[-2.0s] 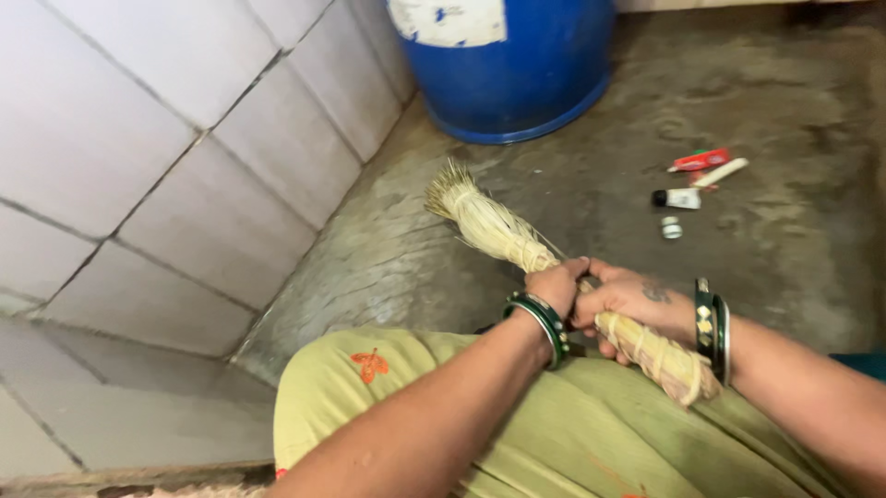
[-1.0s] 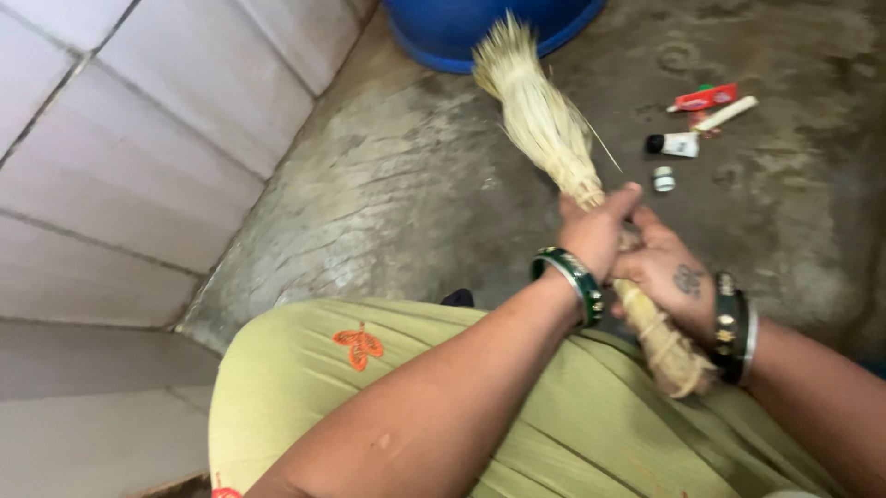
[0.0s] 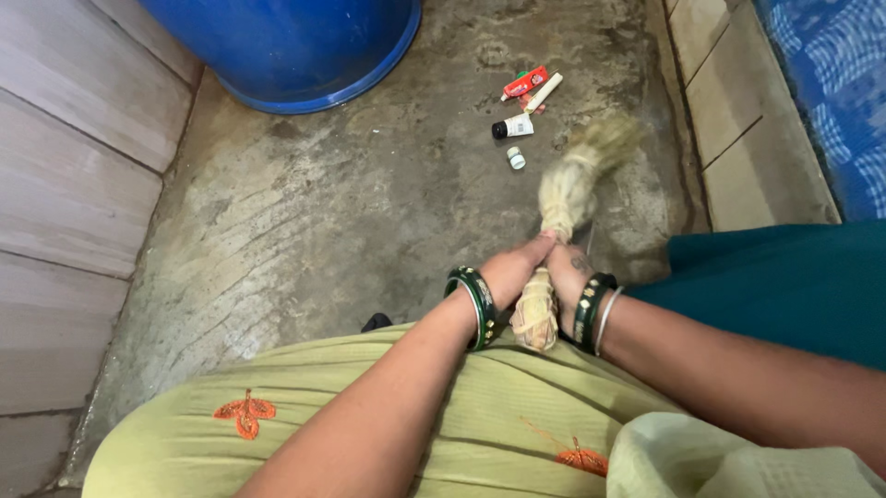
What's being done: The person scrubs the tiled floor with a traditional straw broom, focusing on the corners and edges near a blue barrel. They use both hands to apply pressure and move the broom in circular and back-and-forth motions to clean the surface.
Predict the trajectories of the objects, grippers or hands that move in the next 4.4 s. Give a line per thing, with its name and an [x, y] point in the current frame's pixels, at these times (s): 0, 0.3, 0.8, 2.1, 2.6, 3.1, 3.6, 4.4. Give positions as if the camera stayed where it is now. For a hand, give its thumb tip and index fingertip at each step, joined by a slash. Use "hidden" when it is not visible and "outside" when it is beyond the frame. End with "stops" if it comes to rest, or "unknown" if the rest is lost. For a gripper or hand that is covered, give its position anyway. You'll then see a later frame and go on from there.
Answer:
straw broom: [558, 228] [530, 196] [586, 217] [590, 180] [576, 193] [572, 209] [583, 194] [468, 150]
left hand: [552, 230]/[568, 255] [539, 215]/[520, 218] [558, 226]/[549, 234] [583, 243]/[543, 203] [584, 249]/[545, 206] [591, 252]/[548, 212] [569, 242]/[533, 205] [476, 178]/[474, 168]
right hand: [543, 240]/[524, 253] [536, 211]/[516, 232] [558, 224]/[544, 235] [568, 214]/[580, 196] [560, 219]/[559, 226] [556, 237]/[550, 238] [565, 218]/[568, 211] [477, 156]/[475, 162]

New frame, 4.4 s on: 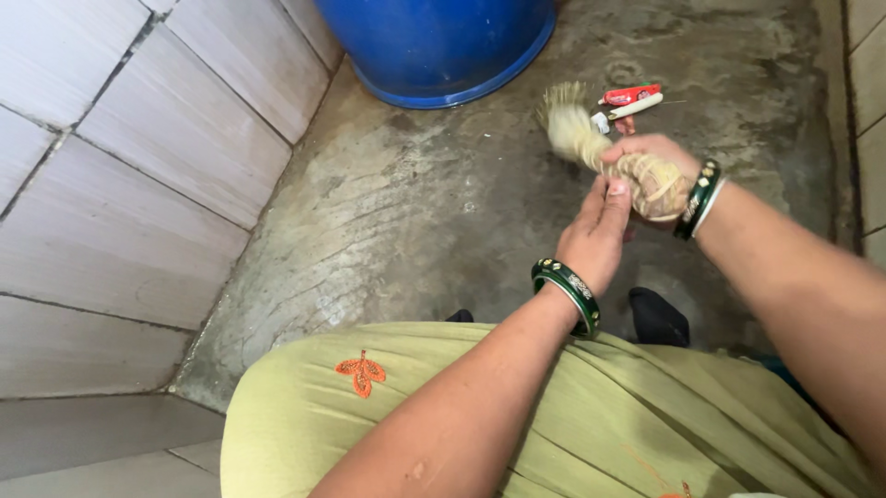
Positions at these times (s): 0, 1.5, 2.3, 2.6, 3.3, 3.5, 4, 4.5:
straw broom: [602, 154] [527, 241] [495, 257] [553, 222] [486, 268] [519, 263] [498, 249] [572, 231]
left hand: [620, 185]/[605, 173] [547, 210]/[560, 235] [511, 254]/[531, 247] [563, 223]/[578, 222] [508, 243]/[521, 260] [545, 249]/[558, 269] [538, 244]/[524, 256] [598, 242]/[588, 231]
right hand: [606, 161]/[601, 167] [559, 243]/[548, 252] [514, 267]/[506, 259] [551, 240]/[556, 230] [538, 309]/[522, 269] [559, 329]/[546, 280] [549, 312]/[539, 263] [584, 287]/[579, 260]

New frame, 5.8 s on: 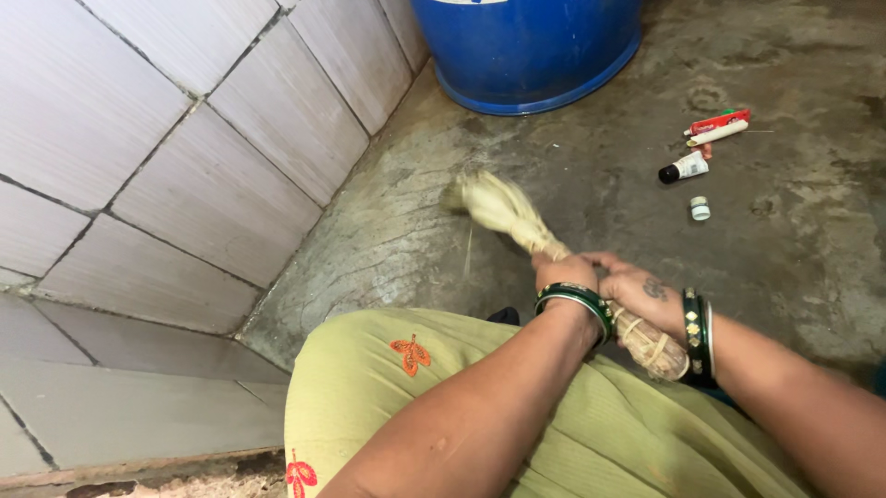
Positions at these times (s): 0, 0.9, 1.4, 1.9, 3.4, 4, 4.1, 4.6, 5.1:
straw broom: [552, 252] [564, 248] [637, 227] [566, 258] [582, 236] [616, 222] [592, 218] [593, 244] [483, 268]
left hand: [581, 262]/[556, 247] [604, 257]/[585, 251] [656, 237]/[643, 224] [602, 270]/[585, 258] [614, 250]/[597, 239] [630, 233]/[617, 211] [608, 234]/[587, 209] [616, 258]/[601, 248] [514, 263]/[510, 266]
right hand: [595, 294]/[581, 260] [607, 294]/[591, 258] [639, 275]/[645, 241] [606, 297]/[591, 274] [622, 290]/[612, 251] [624, 276]/[627, 233] [613, 277]/[606, 236] [622, 290]/[614, 265] [521, 307]/[510, 280]

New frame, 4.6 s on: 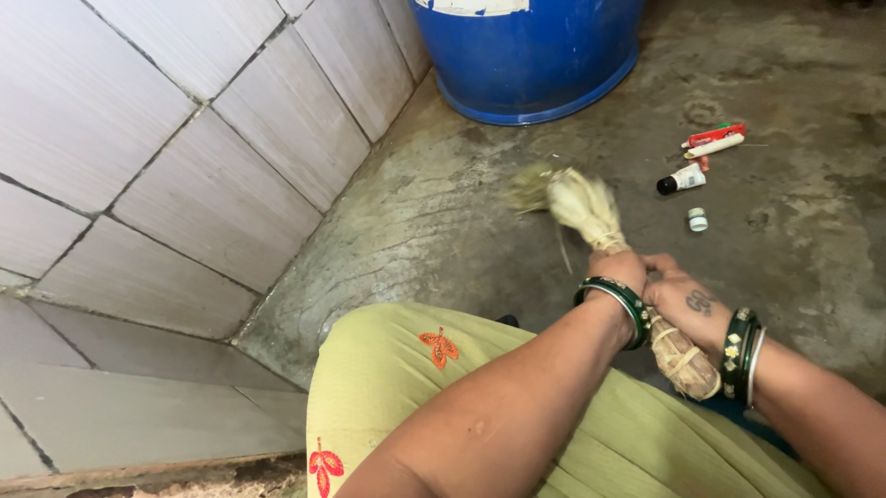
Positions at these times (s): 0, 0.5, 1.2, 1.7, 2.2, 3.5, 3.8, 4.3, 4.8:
straw broom: [611, 246] [498, 265] [439, 279] [405, 265] [359, 292] [437, 207] [400, 235] [498, 184] [470, 203]
left hand: [633, 261]/[618, 250] [529, 261]/[525, 264] [459, 269]/[455, 270] [428, 250]/[447, 254] [374, 273]/[367, 292] [456, 198]/[474, 197] [427, 225]/[444, 228] [513, 183]/[530, 186] [488, 214]/[501, 216]
right hand: [638, 294]/[631, 268] [535, 306]/[524, 278] [481, 301]/[466, 281] [434, 285]/[442, 280] [407, 299]/[412, 305] [442, 224]/[441, 233] [408, 250]/[409, 255] [467, 207]/[460, 204] [459, 225]/[455, 228]

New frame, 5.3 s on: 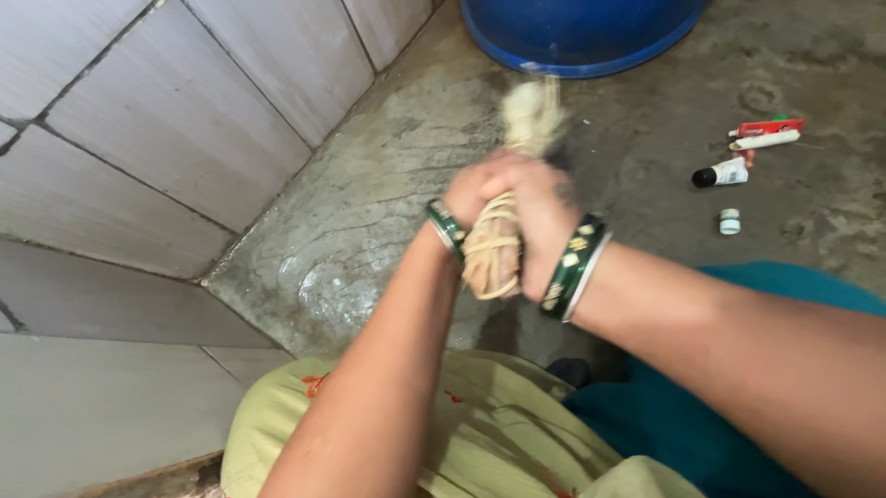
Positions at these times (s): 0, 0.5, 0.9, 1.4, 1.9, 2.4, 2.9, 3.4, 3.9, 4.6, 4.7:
straw broom: [521, 152] [586, 155] [581, 161] [661, 182] [759, 180] [776, 227] [653, 253] [692, 207] [827, 154] [795, 242] [804, 229]
left hand: [523, 172]/[540, 169] [594, 156]/[609, 167] [583, 169]/[591, 174] [667, 188]/[681, 197] [752, 210]/[757, 153] [618, 274]/[710, 202] [584, 277]/[586, 248] [594, 248]/[611, 210] [678, 278]/[688, 195] [762, 355]/[739, 299] [773, 352]/[752, 282]
right hand: [490, 183]/[486, 175] [573, 174]/[562, 175] [571, 187]/[562, 190] [661, 205]/[653, 217] [797, 222]/[739, 225] [709, 206]/[690, 209] [610, 238]/[590, 248] [635, 198]/[617, 209] [773, 154]/[793, 152] [731, 238]/[735, 234] [739, 227]/[751, 222]

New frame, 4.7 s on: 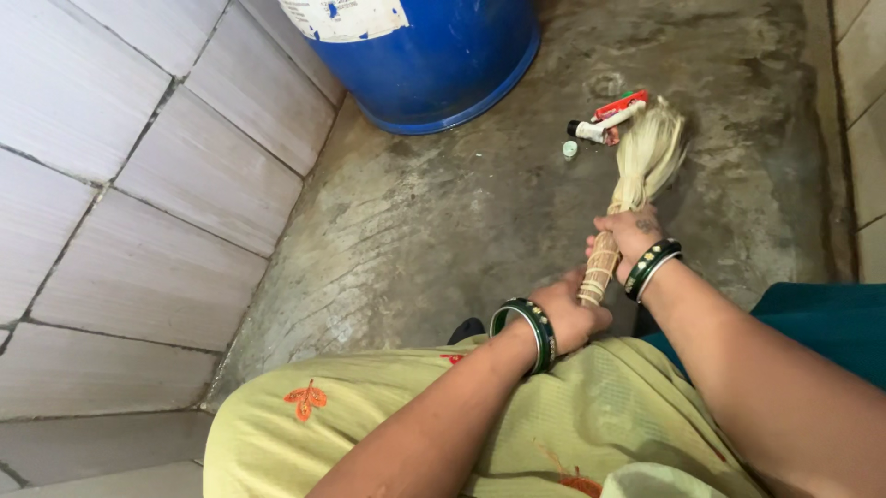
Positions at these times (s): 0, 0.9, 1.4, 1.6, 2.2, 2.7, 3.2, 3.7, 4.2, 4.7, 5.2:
straw broom: [623, 208] [621, 193] [634, 223] [621, 190] [617, 223] [628, 200] [595, 206] [639, 235] [650, 180] [624, 181] [654, 135]
left hand: [609, 318]/[592, 266] [605, 314]/[580, 254] [609, 320]/[591, 270] [599, 306]/[579, 243] [586, 317]/[573, 272] [576, 315]/[571, 254] [583, 315]/[565, 258] [592, 326]/[585, 280] [600, 307]/[589, 240] [616, 294]/[588, 245] [619, 213]/[605, 174]
right hand: [598, 221]/[609, 213] [610, 193]/[618, 193] [605, 235]/[612, 228] [601, 208]/[617, 193] [590, 237]/[594, 235] [604, 210]/[605, 213] [578, 219]/[579, 222] [609, 243]/[608, 247] [621, 197]/[634, 196] [606, 201]/[608, 202] [614, 174]/[653, 147]

